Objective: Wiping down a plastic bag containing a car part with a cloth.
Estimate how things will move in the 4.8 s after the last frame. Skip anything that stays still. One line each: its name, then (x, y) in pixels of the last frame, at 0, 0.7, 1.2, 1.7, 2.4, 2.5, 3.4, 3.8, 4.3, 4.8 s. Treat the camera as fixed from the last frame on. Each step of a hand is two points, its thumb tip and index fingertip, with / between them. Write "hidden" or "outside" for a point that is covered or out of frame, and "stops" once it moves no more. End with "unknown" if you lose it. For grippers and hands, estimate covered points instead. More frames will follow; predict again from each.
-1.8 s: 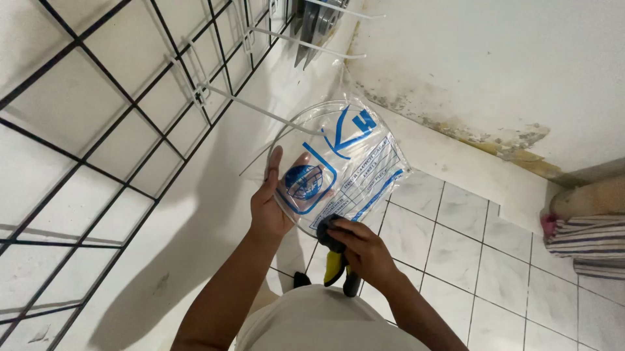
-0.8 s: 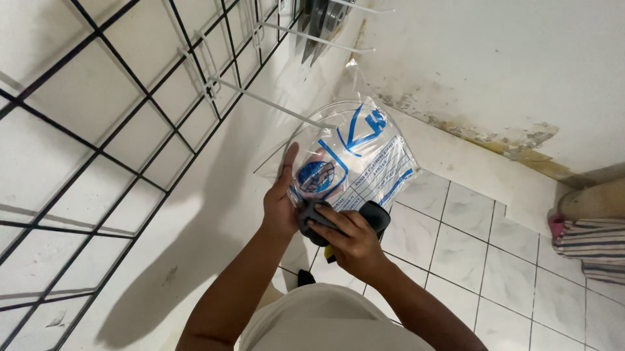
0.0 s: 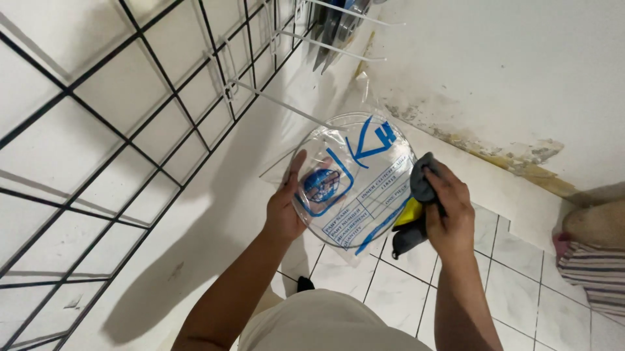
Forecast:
clear plastic bag with blue print containing a coiled cable: (352, 180) (341, 176) (353, 169) (357, 192) (360, 196) (354, 193) (327, 211) (343, 189) (328, 207) (327, 212)
gray and yellow cloth: (415, 205) (366, 186) (377, 217) (414, 210) (414, 205) (417, 198) (369, 177) (398, 177) (357, 167) (387, 172)
left hand: (294, 176)/(299, 151) (316, 196)/(332, 185) (329, 209)/(335, 181) (291, 176)/(306, 153) (298, 163)/(323, 144) (296, 163)/(320, 143) (304, 178)/(338, 173) (305, 162)/(321, 142) (307, 182)/(331, 165) (286, 179)/(311, 158)
right hand: (427, 201)/(422, 170) (368, 168)/(368, 142) (396, 184)/(383, 186) (428, 192)/(422, 187) (424, 188)/(417, 176) (422, 193)/(416, 174) (370, 178)/(369, 172) (383, 182)/(393, 168) (354, 173)/(350, 175) (386, 161)/(389, 170)

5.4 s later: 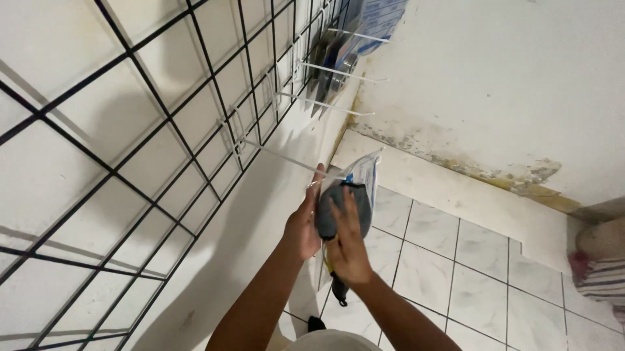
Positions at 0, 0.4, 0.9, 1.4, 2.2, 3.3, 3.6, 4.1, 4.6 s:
clear plastic bag with blue print containing a coiled cable: (350, 190) (345, 190) (353, 204) (342, 251) (339, 251) (341, 238) (343, 238) (342, 240) (334, 259)
gray and yellow cloth: (344, 216) (336, 254) (359, 230) (382, 209) (384, 232) (390, 228) (377, 235) (401, 214) (363, 205)
left hand: (307, 188)/(317, 166) (292, 180)/(305, 154) (330, 221)/(344, 192) (303, 246)/(327, 215) (329, 243)/(332, 237) (317, 245)/(314, 231) (344, 226)/(344, 197) (336, 214)/(351, 203) (335, 222)/(347, 214)
right hand: (330, 232)/(328, 199) (336, 274)/(329, 253) (339, 259)/(341, 230) (386, 192)/(378, 193) (350, 224)/(360, 214) (391, 202)/(395, 187) (372, 211)/(373, 197) (419, 206)/(431, 197) (350, 237)/(348, 195)

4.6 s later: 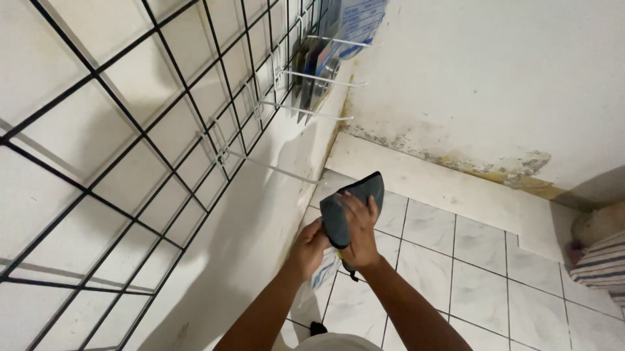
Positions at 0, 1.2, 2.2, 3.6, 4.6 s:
clear plastic bag with blue print containing a coiled cable: (325, 265) (328, 208) (323, 256) (327, 223) (340, 207)
gray and yellow cloth: (350, 210) (326, 262) (351, 234) (341, 235) (334, 251)
left hand: (326, 229)/(337, 219) (301, 214)/(317, 194) (318, 242)/(326, 211) (290, 219)/(311, 199) (301, 224)/(325, 206)
right hand: (338, 242)/(334, 201) (327, 268)/(320, 253) (338, 223)/(338, 216) (323, 252)/(318, 226) (312, 279)/(316, 243)

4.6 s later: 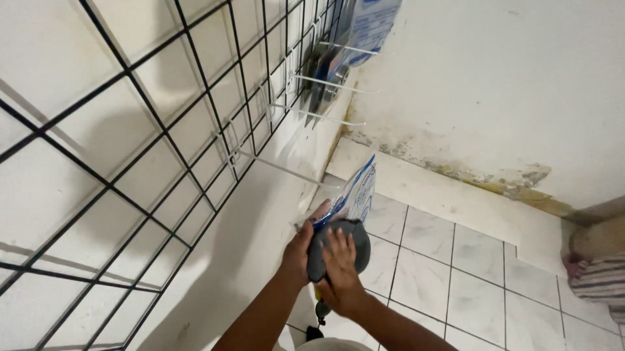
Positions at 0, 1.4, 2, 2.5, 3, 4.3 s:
clear plastic bag with blue print containing a coiled cable: (347, 207) (349, 224) (334, 244) (331, 224) (345, 199) (332, 242)
gray and yellow cloth: (338, 251) (395, 214) (379, 222) (372, 217) (338, 240) (367, 210)
left hand: (307, 222)/(331, 205) (269, 250)/(303, 215) (332, 215)/(358, 203) (315, 200)/(336, 177) (309, 205)/(326, 181) (320, 228)/(335, 197)
right hand: (316, 278)/(321, 242) (400, 192)/(396, 188) (365, 218)/(370, 206) (382, 225)/(380, 208) (316, 258)/(325, 224) (369, 187)/(368, 181)

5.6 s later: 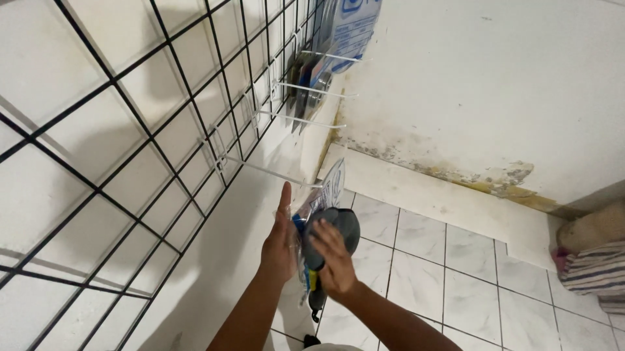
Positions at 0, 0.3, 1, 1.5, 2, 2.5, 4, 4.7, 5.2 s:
clear plastic bag with blue print containing a coiled cable: (317, 210) (337, 206) (316, 234) (314, 233) (332, 239) (322, 276) (331, 248) (333, 244) (324, 243)
gray and yellow cloth: (329, 242) (333, 238) (375, 209) (363, 220) (377, 211) (352, 226) (357, 241) (355, 238) (363, 226)
left hand: (277, 213)/(292, 184) (294, 226)/(309, 201) (252, 230)/(269, 204) (249, 230)/(263, 203) (307, 241)/(313, 206) (334, 242)/(335, 204) (325, 258)/(323, 203) (319, 260)/(324, 208) (312, 263)/(317, 211)
right hand: (321, 261)/(310, 236) (314, 249)/(312, 220) (397, 177)/(384, 171) (377, 183)/(367, 179) (364, 206)/(364, 193) (331, 244)/(327, 230) (345, 221)/(337, 204) (336, 228)/(328, 217) (358, 208)/(351, 193)

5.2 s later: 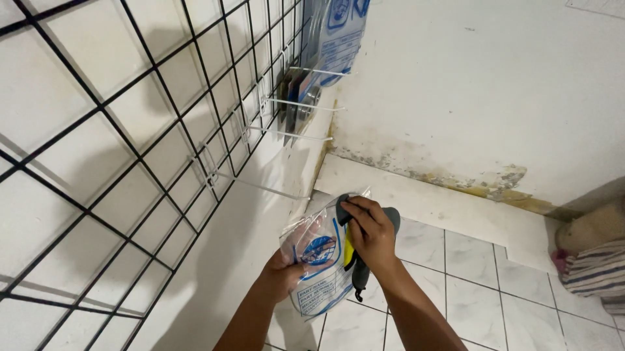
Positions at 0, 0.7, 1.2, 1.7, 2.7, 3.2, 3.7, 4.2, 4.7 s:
clear plastic bag with blue print containing a coiled cable: (320, 255) (314, 243) (324, 276) (319, 261) (331, 256) (323, 261) (315, 238) (333, 214) (336, 217)
gray and yellow cloth: (357, 237) (372, 256) (345, 245) (360, 226) (380, 232) (376, 224) (349, 234) (327, 252) (329, 255)
left hand: (309, 276)/(312, 224) (294, 256)/(278, 214) (310, 271)/(312, 241) (307, 276)/(305, 229) (247, 238)/(301, 231) (314, 229)/(329, 233) (308, 215)/(322, 194) (296, 212)/(309, 194) (292, 219)/(310, 199)
right hand: (352, 220)/(344, 205) (369, 229)/(358, 217) (306, 255)/(306, 223) (352, 192)/(351, 185) (361, 227)/(370, 209) (348, 231)/(348, 215) (349, 239)/(344, 215) (307, 258)/(306, 226) (307, 249)/(313, 217)

